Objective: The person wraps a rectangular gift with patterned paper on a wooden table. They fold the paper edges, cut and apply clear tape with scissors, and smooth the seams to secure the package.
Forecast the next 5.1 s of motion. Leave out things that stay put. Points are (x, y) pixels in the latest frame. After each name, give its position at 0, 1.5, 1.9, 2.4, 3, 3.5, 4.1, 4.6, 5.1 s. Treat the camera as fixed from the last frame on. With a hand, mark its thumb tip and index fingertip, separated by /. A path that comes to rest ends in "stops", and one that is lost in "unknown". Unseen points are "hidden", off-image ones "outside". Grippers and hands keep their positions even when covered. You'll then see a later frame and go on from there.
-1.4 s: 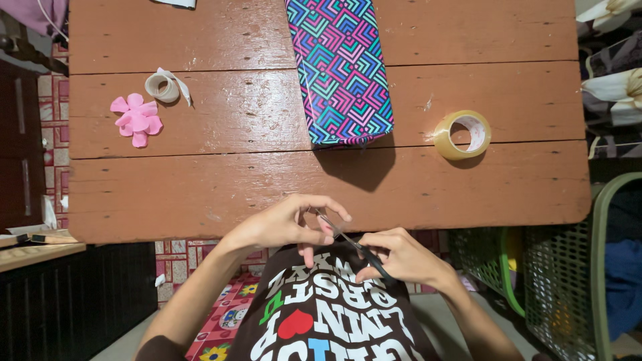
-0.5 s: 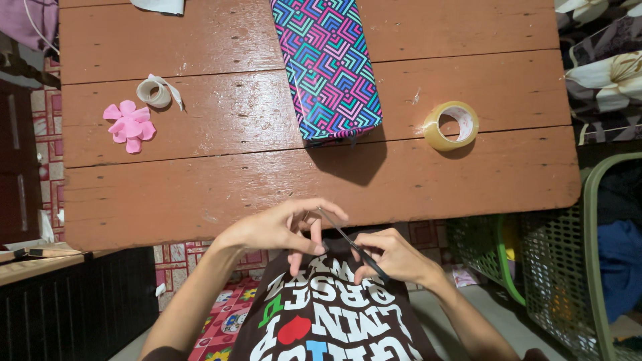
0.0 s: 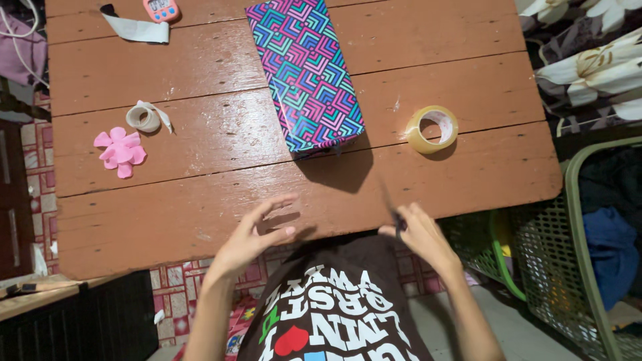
black and pink scissors: (393, 214) (389, 180) stops
left hand: (293, 232)/(295, 197) (294, 183)/(257, 145) (304, 155)/(275, 112) (301, 152)/(279, 111) (301, 152)/(277, 108) (302, 154)/(273, 106) (301, 156)/(273, 107) (299, 154)/(270, 109) (291, 160)/(271, 114)
right hand: (381, 232)/(399, 214) (330, 207)/(332, 204) (309, 178)/(311, 174) (302, 169)/(305, 166) (296, 165)/(306, 165) (297, 164)/(306, 166) (295, 160)/(303, 161) (295, 159)/(305, 155) (299, 159)/(307, 156)

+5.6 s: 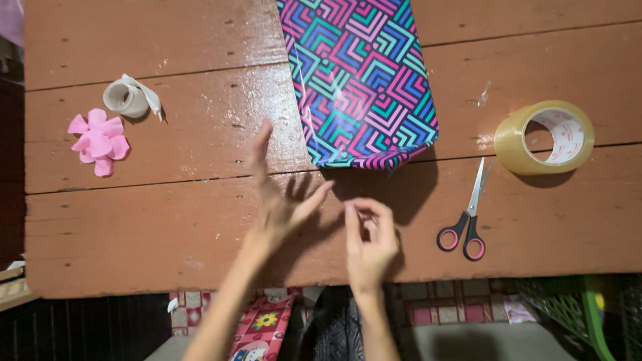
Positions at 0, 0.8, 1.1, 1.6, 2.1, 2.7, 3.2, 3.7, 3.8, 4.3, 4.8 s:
left hand: (329, 183)/(255, 134) (336, 258)/(289, 215) (362, 262)/(318, 218) (368, 270)/(316, 226) (343, 176)/(294, 133) (344, 169)/(304, 125) (340, 170)/(304, 124) (338, 170)/(303, 122) (339, 170)/(304, 122) (341, 169)/(306, 123) (341, 168)/(309, 122)
right hand: (351, 208)/(358, 202) (355, 234)/(359, 223) (384, 241)/(390, 223) (390, 254)/(395, 250) (354, 187)/(358, 187) (356, 175)/(364, 170) (356, 175)/(367, 162) (354, 171)/(364, 163) (353, 171)/(366, 163) (361, 166)/(370, 163) (372, 164)/(380, 159)

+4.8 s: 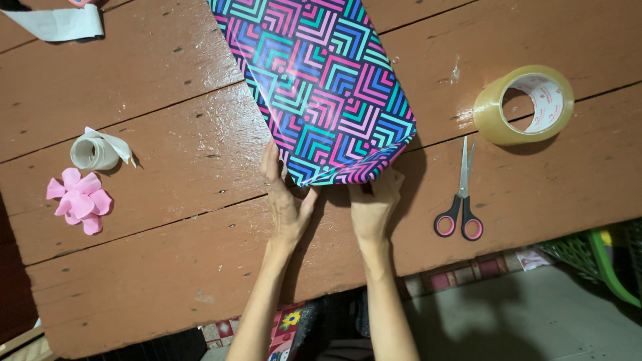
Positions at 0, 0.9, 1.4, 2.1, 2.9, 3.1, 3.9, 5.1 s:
black and pink scissors: (462, 195) (462, 195) (462, 195) (462, 195) (462, 195) (462, 195) (462, 195) (447, 201)
roll of clear packing tape: (524, 105) (524, 105) (524, 105) (524, 105) (534, 108) (518, 152) (462, 210) (432, 225)
left hand: (321, 181)/(274, 146) (324, 180)/(274, 145) (321, 182)/(276, 146) (327, 176)/(271, 141) (394, 234)/(391, 218) (440, 217)/(437, 197) (409, 205)/(405, 204) (409, 230)/(402, 229)
right hand: (352, 170)/(358, 164) (351, 171)/(358, 167) (340, 170)/(360, 156) (393, 234)/(401, 227) (542, 116)/(553, 108) (532, 158)/(555, 128) (499, 215)/(505, 182) (445, 227)/(458, 223)

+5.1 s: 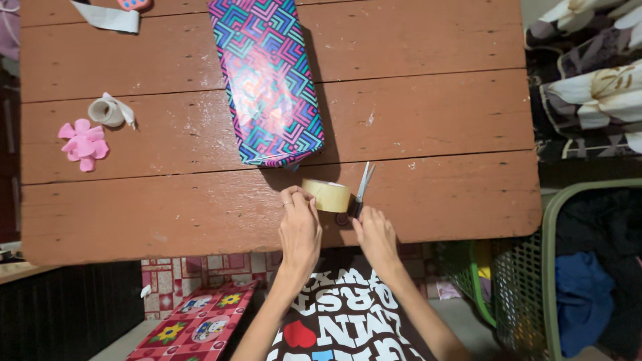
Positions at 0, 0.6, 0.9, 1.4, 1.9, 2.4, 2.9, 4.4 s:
black and pink scissors: (358, 201) (393, 198) (395, 210) (353, 241) (350, 226) (348, 207) (348, 204) (417, 208)
roll of clear packing tape: (326, 196) (360, 187) (368, 184) (374, 178) stops
left hand: (313, 199)/(309, 198) (345, 184)/(339, 181) (347, 174)/(343, 174) (349, 177)/(346, 176) (348, 174)/(343, 173) (349, 176)/(343, 174) (350, 176)/(344, 173) (340, 184)/(338, 182)
right hand: (353, 219)/(362, 218) (395, 217)/(406, 205) (396, 233)/(401, 217) (347, 253)/(343, 259) (342, 237)/(342, 245) (338, 215)/(336, 221) (336, 214)/(338, 222) (378, 208)/(398, 193)

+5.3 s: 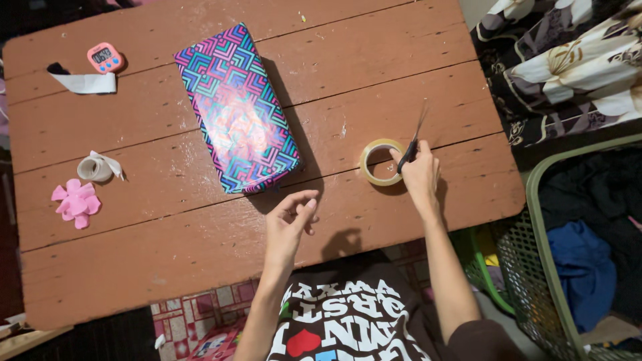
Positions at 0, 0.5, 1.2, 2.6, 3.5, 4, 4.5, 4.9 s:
black and pink scissors: (413, 143) (378, 181) (371, 205) (361, 214) (367, 264) (362, 266) (360, 267) (357, 262)
small piece of clear tape: (315, 199) (325, 206) (332, 214) (334, 219) (322, 238) (320, 248) (325, 254) (324, 255)
left hand: (313, 203)/(315, 194) (325, 214)/(324, 196) (328, 219)/(327, 204) (332, 232)/(336, 211) (315, 247)/(328, 237) (310, 260)/(325, 247) (313, 266)/(329, 254) (312, 269)/(331, 250)
right hand: (392, 151)/(410, 149) (344, 208)/(356, 185) (336, 215)/(352, 198) (340, 221)/(353, 197) (371, 308)/(365, 279) (362, 307)/(358, 284) (356, 305)/(353, 286) (356, 299)/(358, 282)

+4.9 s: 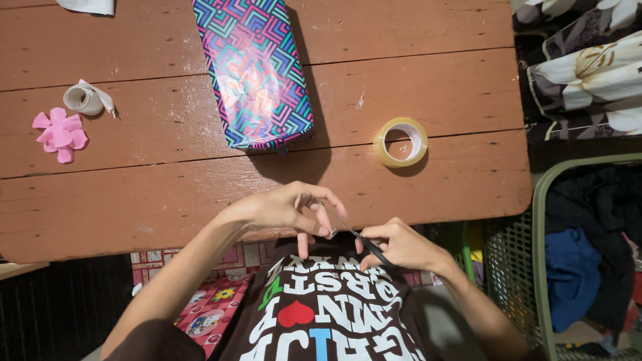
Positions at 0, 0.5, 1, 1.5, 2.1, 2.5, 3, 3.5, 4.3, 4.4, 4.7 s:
black and pink scissors: (359, 237) (381, 223) (365, 187) (372, 179) stops
small piece of clear tape: (336, 222) (313, 208) (319, 213) (324, 203) (316, 205) (328, 197) hidden hidden hidden hidden hidden
left hand: (323, 234)/(342, 219) (306, 215)/(317, 194) (308, 229)/(320, 204) (310, 230)/(323, 205) (301, 224)/(313, 204) (287, 205)/(289, 183) (298, 152)/(263, 105) (288, 127)/(274, 97) (290, 134)/(286, 99) (286, 131)/(285, 99) (283, 136)/(280, 99)
right hand: (360, 270)/(363, 254) (372, 245)/(386, 227) (359, 204)/(371, 179) (328, 207)/(329, 198) (321, 212)/(321, 208) (331, 204)/(330, 200) (325, 169)/(356, 148) (310, 146)/(343, 130) (298, 136)/(348, 131) (296, 138)/(347, 132) (311, 149)/(328, 144)

